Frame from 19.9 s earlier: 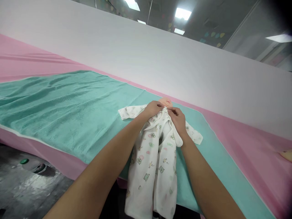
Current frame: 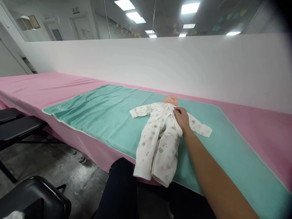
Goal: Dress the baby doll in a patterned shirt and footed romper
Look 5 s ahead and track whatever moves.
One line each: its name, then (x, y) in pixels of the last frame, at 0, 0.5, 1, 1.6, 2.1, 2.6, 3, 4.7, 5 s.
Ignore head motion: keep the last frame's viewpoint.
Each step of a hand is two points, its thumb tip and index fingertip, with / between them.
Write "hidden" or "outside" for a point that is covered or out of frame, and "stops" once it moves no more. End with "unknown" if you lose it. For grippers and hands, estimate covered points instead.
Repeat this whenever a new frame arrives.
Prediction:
right hand: (176, 110)/(175, 108) (176, 110)/(175, 108) (166, 111)/(171, 112) (172, 107)/(173, 110) (168, 108)/(170, 110) (167, 111)/(171, 109) (169, 109)/(170, 109) stops

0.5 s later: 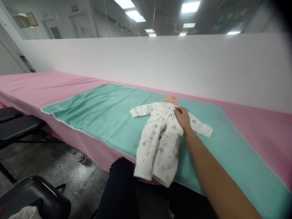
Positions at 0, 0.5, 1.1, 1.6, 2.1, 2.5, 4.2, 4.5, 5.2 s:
white patterned baby romper: (161, 134) (161, 136) (161, 138) (161, 141) (164, 137) stops
right hand: (176, 110)/(175, 108) (167, 111)/(172, 111) (172, 107)/(173, 110) (169, 107)/(170, 110) (167, 111)/(171, 109) (169, 109)/(170, 109) stops

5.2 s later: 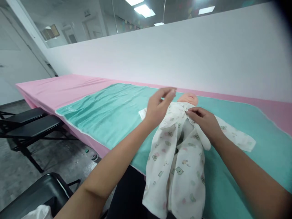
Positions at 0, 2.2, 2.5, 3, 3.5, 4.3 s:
white patterned baby romper: (178, 149) (180, 147) (180, 150) (175, 150) (174, 152) (177, 156)
left hand: (174, 94)/(177, 93) (186, 108)/(183, 114) (185, 107)/(183, 110) (188, 110)/(186, 112) (184, 110)/(185, 112) (183, 113)/(186, 115)

